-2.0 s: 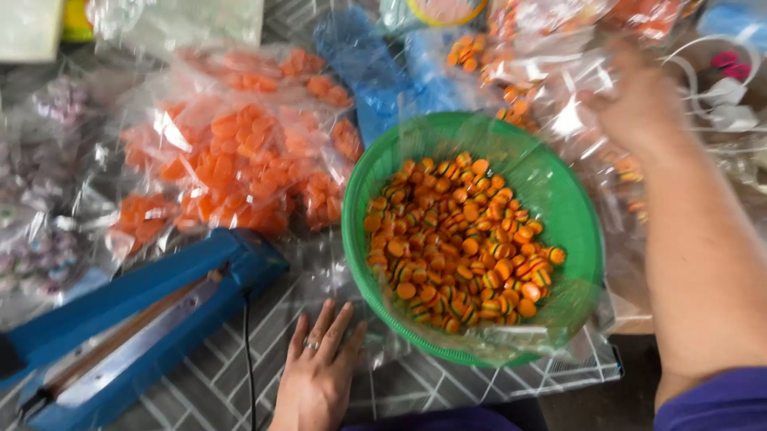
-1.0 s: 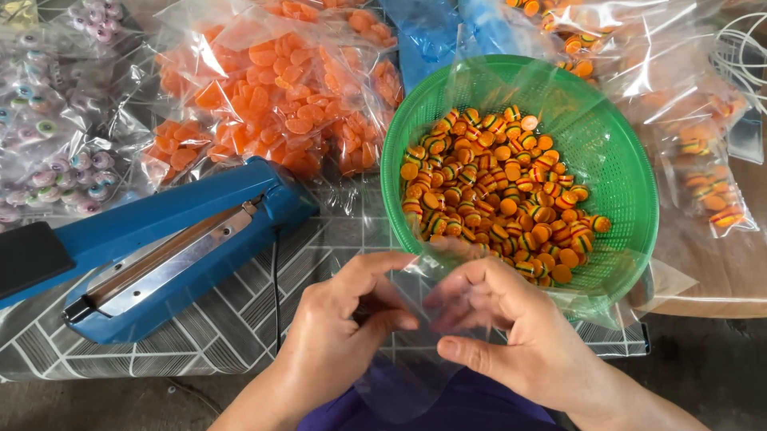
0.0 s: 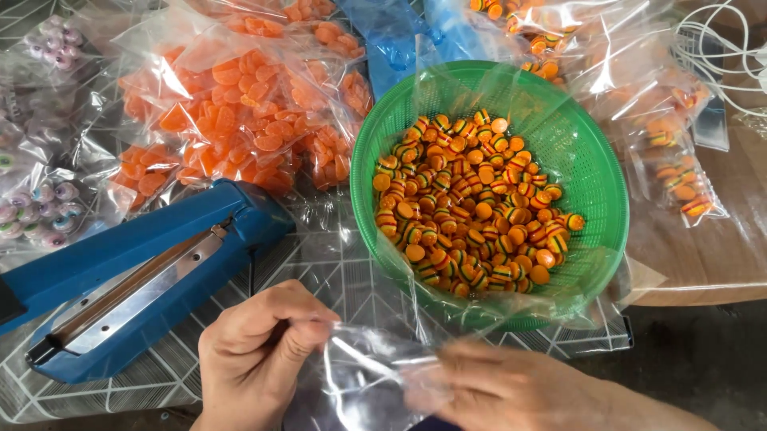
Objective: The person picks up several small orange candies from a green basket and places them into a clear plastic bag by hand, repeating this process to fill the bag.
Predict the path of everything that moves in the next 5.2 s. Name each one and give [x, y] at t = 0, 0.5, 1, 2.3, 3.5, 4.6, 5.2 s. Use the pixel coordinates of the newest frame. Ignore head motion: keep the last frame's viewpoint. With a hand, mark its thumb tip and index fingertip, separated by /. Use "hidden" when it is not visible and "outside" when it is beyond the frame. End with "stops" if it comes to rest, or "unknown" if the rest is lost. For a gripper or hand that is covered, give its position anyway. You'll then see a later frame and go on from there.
small clear plastic bag: [372, 381] [363, 348] [411, 299] [415, 317] [425, 294] [440, 283] [428, 279]
bunch of orange striped candies: hidden hidden [479, 187] [432, 362] [409, 317] [420, 319] hidden
bunch of orange striped candies: hidden hidden hidden [512, 225] [449, 283] hidden hidden
bunch of orange striped candies: hidden hidden hidden hidden hidden [523, 240] [417, 292]
left hand: [324, 320]/[329, 325] [328, 292]/[351, 302] [396, 227]/[412, 208] [409, 357]/[411, 292] [418, 296]/[404, 295] [401, 303]/[396, 303] [366, 308]/[372, 305]
right hand: [435, 414]/[408, 398] [444, 243]/[407, 235] [493, 194]/[475, 165] [516, 243]/[498, 220] [479, 297]/[412, 275] [547, 255]/[507, 217] [546, 261]/[521, 214]

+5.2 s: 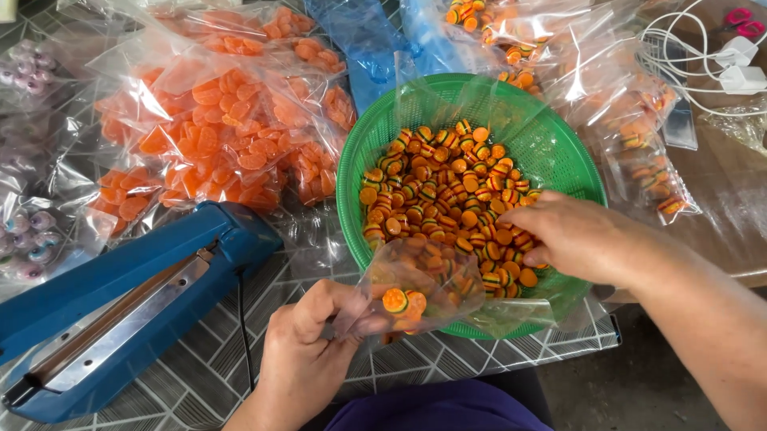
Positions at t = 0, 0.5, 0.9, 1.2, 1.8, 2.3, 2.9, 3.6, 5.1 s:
small clear plastic bag: [413, 290] [416, 292] [414, 296] [415, 297] [417, 296] [417, 296] [416, 298] [411, 295] [540, 206]
bunch of orange striped candies: hidden hidden [532, 240] [531, 238] [504, 235] [577, 182] [563, 170] [533, 205] [484, 182]
left hand: [353, 322]/[359, 319] [363, 323]/[367, 316] [365, 325]/[367, 312] [369, 323]/[365, 319] [367, 323]/[369, 314] [378, 322]/[370, 320] [379, 325]/[363, 319] [386, 325]/[363, 324] [481, 224]/[448, 223]
right hand: [529, 265]/[503, 219] [536, 280]/[520, 249] [539, 260]/[519, 236] [531, 255]/[512, 234] [515, 249]/[496, 231] [597, 187]/[573, 170] [535, 186]/[530, 183] [532, 223]/[523, 201] [482, 66]/[653, 76]

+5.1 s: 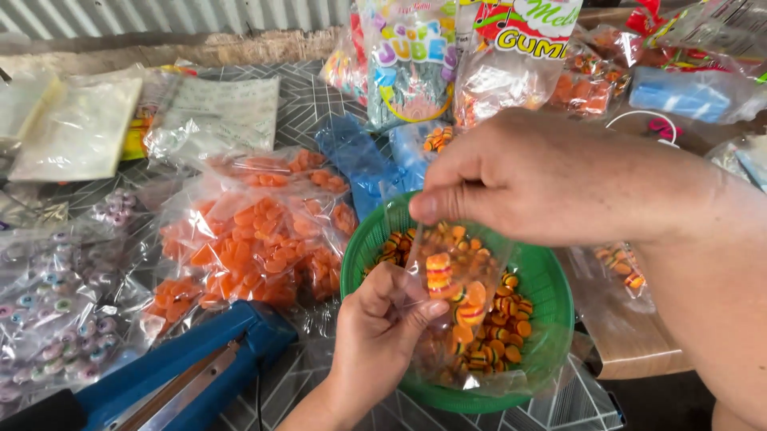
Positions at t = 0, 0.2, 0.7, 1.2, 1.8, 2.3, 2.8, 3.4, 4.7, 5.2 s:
small clear plastic bag: [455, 287] [463, 265] [438, 255] [455, 276] [490, 239] [495, 150] [529, 176] stops
small clear plastic bag: hidden hidden hidden hidden hidden [329, 381] [329, 381] [351, 413] [360, 346] [400, 328]
bunch of orange striped candies: [440, 273] [451, 247] [426, 252] [451, 273] [466, 270] [479, 168] hidden hidden hidden hidden
left hand: [442, 304]/[418, 304] [450, 283]/[425, 287] [428, 270]/[409, 273] [468, 326]/[456, 282] [393, 339]/[373, 288] [338, 407]/[332, 388] [374, 418]/[380, 393] outside [346, 274]/[368, 288] [384, 283]/[402, 292]
right hand: [413, 210]/[498, 213] [381, 131]/[431, 177] [442, 112]/[425, 177] [436, 239]/[414, 247] [477, 164]/[461, 164] [525, 108]/[521, 107] [548, 216]/[554, 185] outside [457, 347]/[427, 320] [474, 320]/[461, 305]

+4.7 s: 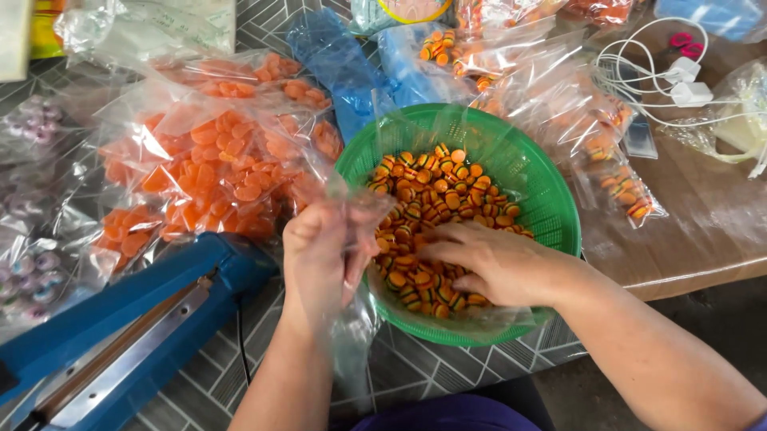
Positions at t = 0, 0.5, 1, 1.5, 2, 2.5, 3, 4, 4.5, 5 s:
small clear plastic bag: [354, 287] [402, 268] [441, 283] [481, 268] [478, 266] [443, 220] [439, 206] [445, 199] stops
bunch of orange striped candies: hidden [482, 237] [522, 209] [493, 175] [458, 285] [428, 244] [424, 231] stops
bunch of orange striped candies: hidden hidden hidden hidden hidden hidden hidden [518, 227] [512, 208] [508, 212]
left hand: [334, 204]/[360, 221] [380, 215]/[401, 226] [440, 207]/[429, 246] [460, 218]/[462, 189] [462, 219]/[466, 193] [444, 278]/[447, 222] [450, 254]/[430, 206] [435, 254]/[433, 241] [436, 255]/[434, 223] [450, 254]/[437, 212]
right hand: [456, 284]/[423, 255] [473, 255]/[460, 239] [531, 215]/[501, 177] [499, 173]/[456, 152] [463, 222]/[457, 220] [559, 143]/[546, 131] [499, 251]/[488, 248] [528, 228]/[502, 201] [497, 224]/[477, 214] [491, 232]/[484, 209]

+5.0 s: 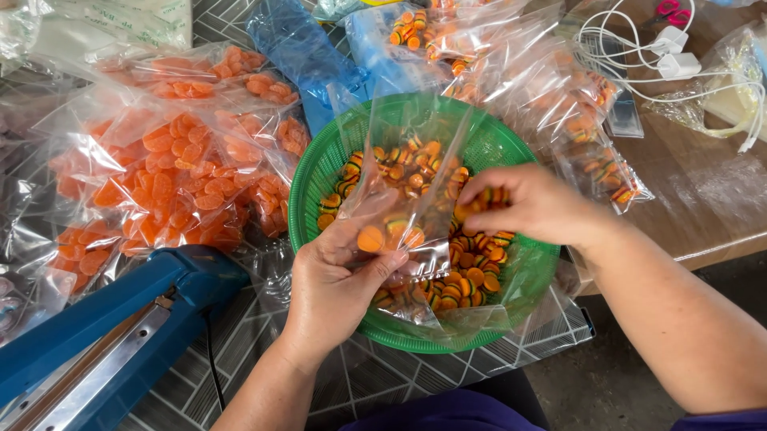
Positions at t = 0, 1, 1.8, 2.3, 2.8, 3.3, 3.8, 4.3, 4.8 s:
small clear plastic bag: [401, 201] [404, 199] [422, 219] [403, 211] [406, 210] [409, 216] [434, 71] outside [449, 43]
bunch of orange striped candies: [388, 236] [390, 231] [395, 251] [382, 248] [382, 244] [385, 245] hidden hidden hidden
bunch of orange striped candies: [483, 201] [482, 187] [428, 230] [418, 236] [420, 236] [417, 233] hidden hidden hidden
left hand: [414, 254]/[400, 209] [412, 256]/[397, 191] [419, 268]/[417, 205] [407, 276]/[401, 205] [410, 269]/[403, 201] [413, 267]/[403, 196] [345, 255]/[317, 206] [290, 349]/[279, 317] [327, 376]/[314, 336]
right hand: [466, 223]/[458, 199] [499, 162]/[468, 161] [447, 204]/[414, 158] [499, 214]/[479, 198] [501, 206]/[479, 195] [494, 279]/[450, 165] unknown

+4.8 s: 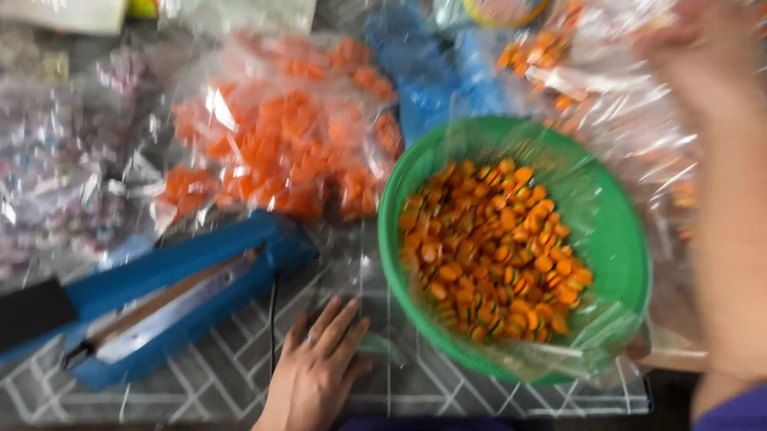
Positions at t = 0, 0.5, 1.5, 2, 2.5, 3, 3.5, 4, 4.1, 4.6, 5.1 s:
small clear plastic bag: [360, 323] [373, 308] [401, 381] outside outside [403, 421] [421, 410] [450, 378] [459, 371] [529, 318] [516, 334]
bunch of orange striped candies: hidden hidden hidden hidden hidden hidden [535, 262] [557, 245] [564, 247] [553, 266] [520, 339]
left hand: [366, 362]/[366, 321] [349, 325]/[350, 325] outside [378, 408]/[380, 407] [369, 416]/[377, 390] [372, 371]/[374, 366] [396, 362]/[399, 361] [432, 324]/[444, 330] [446, 312]/[422, 349] [494, 289]/[473, 319] [502, 348]/[481, 238]
right hand: [645, 41]/[671, 11] [597, 401]/[578, 362] outside [559, 319]/[532, 309] [458, 276]/[449, 273] [501, 321]/[477, 282] [529, 261]/[511, 242] [567, 249]/[547, 227] [575, 259]/[558, 237] [528, 305]/[512, 258] [490, 311]/[528, 338]

